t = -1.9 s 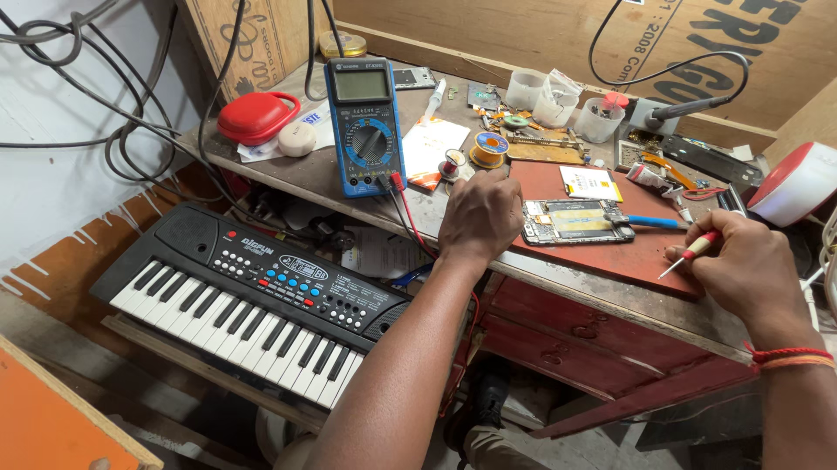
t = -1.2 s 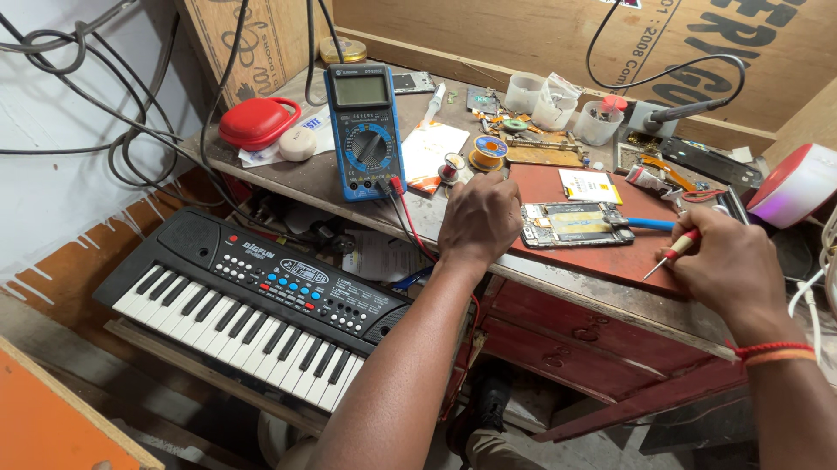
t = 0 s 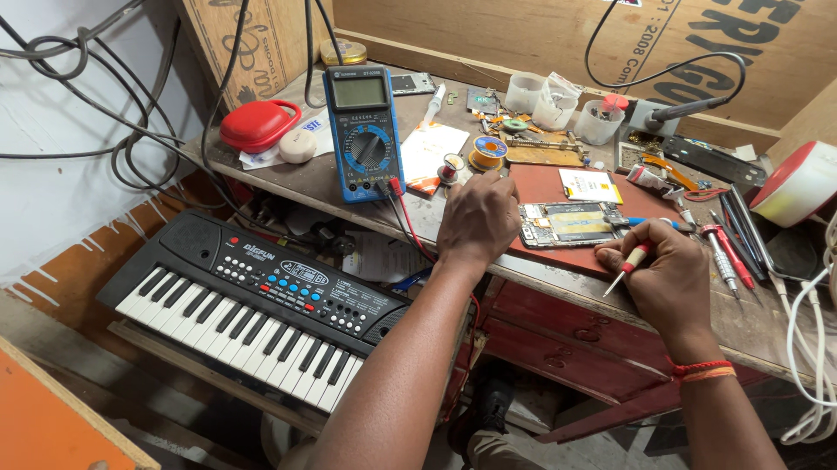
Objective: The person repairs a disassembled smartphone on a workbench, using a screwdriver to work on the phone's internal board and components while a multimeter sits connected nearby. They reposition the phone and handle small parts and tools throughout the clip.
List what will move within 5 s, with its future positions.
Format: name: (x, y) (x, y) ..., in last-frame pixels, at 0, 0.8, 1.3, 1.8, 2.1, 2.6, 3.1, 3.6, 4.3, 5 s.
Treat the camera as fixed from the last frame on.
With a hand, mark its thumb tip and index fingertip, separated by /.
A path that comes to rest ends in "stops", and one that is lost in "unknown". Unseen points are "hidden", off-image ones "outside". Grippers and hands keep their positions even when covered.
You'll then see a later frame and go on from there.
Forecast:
red precision screwdriver: (633, 260) (709, 245) (629, 259) (622, 258) (611, 252) (657, 194) (624, 186) (625, 188) (629, 191) (633, 188)
left hand: (506, 193)/(508, 203) (503, 195)/(503, 206) (503, 194)/(504, 208) (506, 196)/(505, 206) (505, 196)/(506, 206) (507, 198)/(508, 201) (506, 195)/(508, 206) (509, 196)/(510, 208) (507, 194)/(510, 202) (509, 194)/(512, 184)
right hand: (600, 252)/(623, 258) (680, 221)/(679, 226) (595, 252)/(610, 248) (594, 251)/(608, 242) (602, 253)/(605, 239) (650, 198)/(659, 182) (615, 199)/(624, 184) (618, 201)/(623, 185) (622, 203)/(624, 188) (638, 202)/(627, 185)

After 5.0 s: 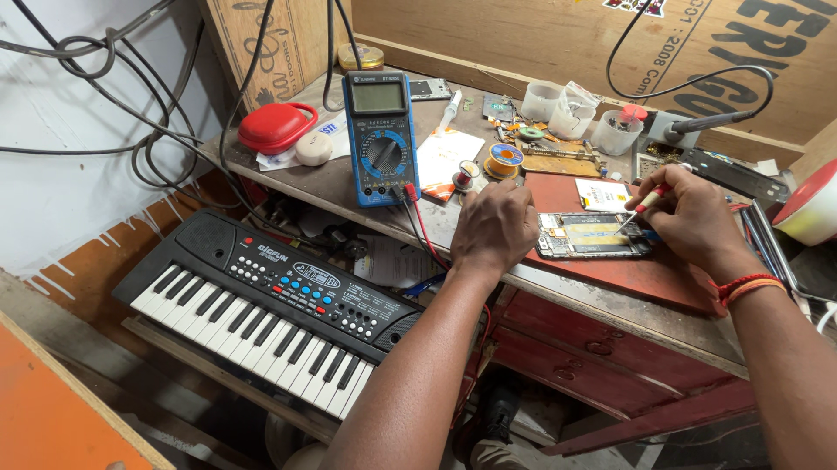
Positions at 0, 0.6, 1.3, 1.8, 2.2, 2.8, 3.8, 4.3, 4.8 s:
red precision screwdriver: (649, 200) (651, 204) (657, 207) (656, 213) (697, 184) (742, 168) (674, 175) (672, 175) (667, 173)
left hand: (522, 202)/(525, 192) (525, 203)/(524, 208) (525, 202)/(527, 201) (525, 204)/(525, 212) (524, 205)/(526, 213) (524, 205)/(524, 216) (522, 204)/(521, 208) (523, 203)/(522, 207) (524, 203)/(524, 199)
right hand: (654, 214)/(643, 196) (650, 215)/(644, 203) (661, 215)/(651, 200) (663, 221)/(648, 208) (699, 189)/(679, 163) (729, 183)/(771, 143) (665, 179)/(704, 146) (663, 178)/(698, 146) (653, 181)/(689, 144)

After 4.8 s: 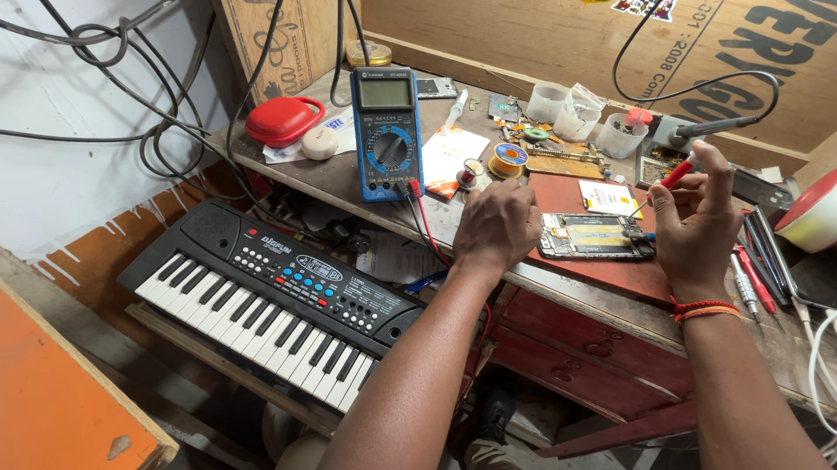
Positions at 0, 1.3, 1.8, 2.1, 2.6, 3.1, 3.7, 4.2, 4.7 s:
red precision screwdriver: (671, 178) (668, 175) (670, 175) (671, 175) (674, 175) (671, 174) (673, 173) (672, 174) (711, 170)
right hand: (657, 185)/(694, 148) (656, 175)/(691, 145) (660, 179)/(695, 155) (656, 179)/(694, 156) (655, 177)/(696, 157) (652, 176)/(693, 154) (655, 175)/(694, 153) (652, 176)/(694, 152) (701, 178)/(739, 154)

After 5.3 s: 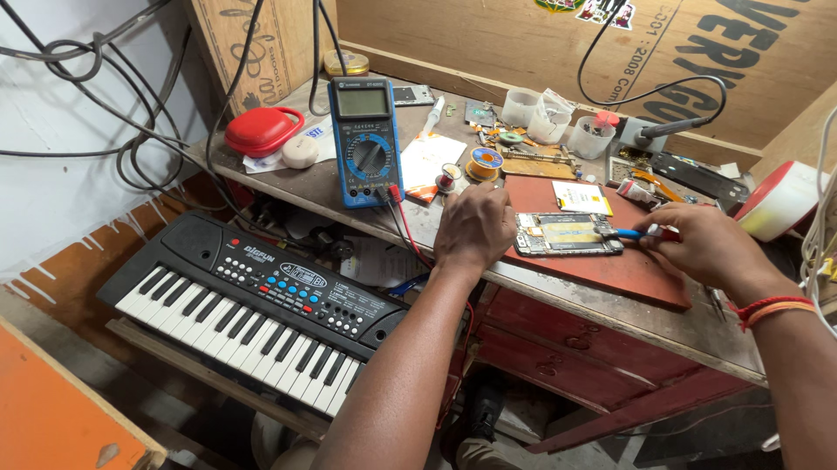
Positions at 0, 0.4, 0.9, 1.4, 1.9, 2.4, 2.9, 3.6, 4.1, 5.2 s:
red precision screwdriver: (667, 235) (699, 222) (709, 234) (692, 262) (667, 260) (665, 252) (653, 256) (552, 228) (549, 220) (557, 222)
blue-handled pry tool: (632, 234) (667, 220) (667, 237) (659, 230) stops
left hand: (498, 204)/(502, 199) (497, 205)/(499, 212) (500, 204)/(501, 211) (498, 203)/(499, 215) (497, 202)/(500, 215) (500, 203)/(501, 211) (502, 202)/(503, 204) (495, 197)/(502, 181) (499, 198)/(506, 180) (501, 198)/(508, 186)
right hand: (647, 245)/(641, 229) (671, 236)/(684, 216) (683, 241)/(689, 232) (666, 268)/(666, 260) (661, 268)/(646, 256) (652, 262)/(654, 256) (636, 265)/(638, 271) (537, 234)/(538, 225) stops

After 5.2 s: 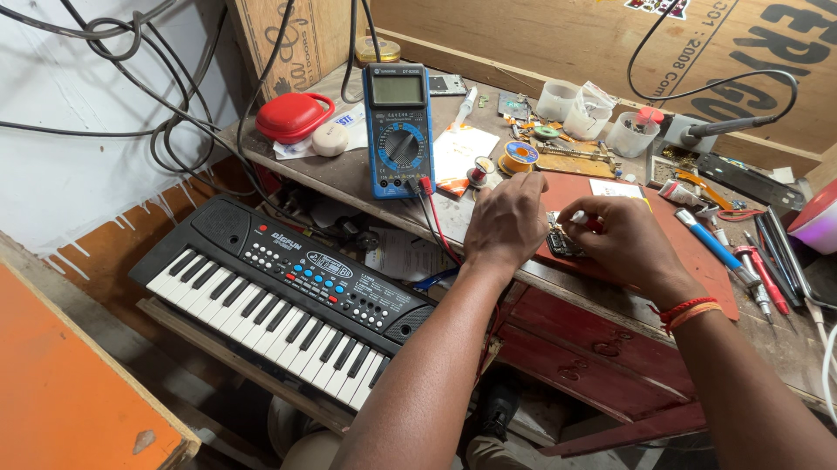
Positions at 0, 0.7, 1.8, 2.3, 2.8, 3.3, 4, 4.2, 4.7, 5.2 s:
red precision screwdriver: (588, 222) (579, 221) (582, 223) (580, 226) (596, 231) (593, 234) (600, 233) (600, 233) (597, 234) (578, 235)

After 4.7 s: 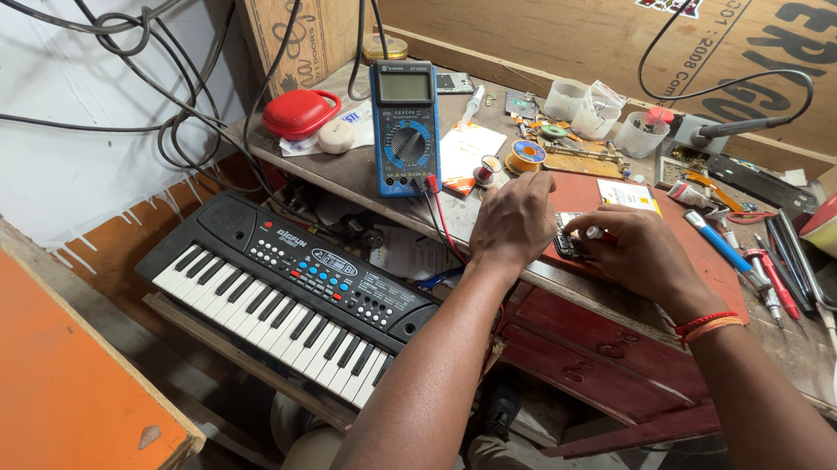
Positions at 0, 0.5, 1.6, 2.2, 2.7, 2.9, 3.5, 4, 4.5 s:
red precision screwdriver: (603, 235) (584, 236) (596, 237) (620, 197) (660, 155) (651, 169) (606, 177) (602, 179) (599, 178)
right hand: (585, 240)/(571, 228) (584, 245)/(566, 231) (582, 243)/(570, 232) (614, 211)/(595, 192) (639, 150)/(688, 134) (634, 165)/(681, 150) (591, 187)/(632, 148) (588, 189)/(622, 151) (581, 190)/(619, 152)

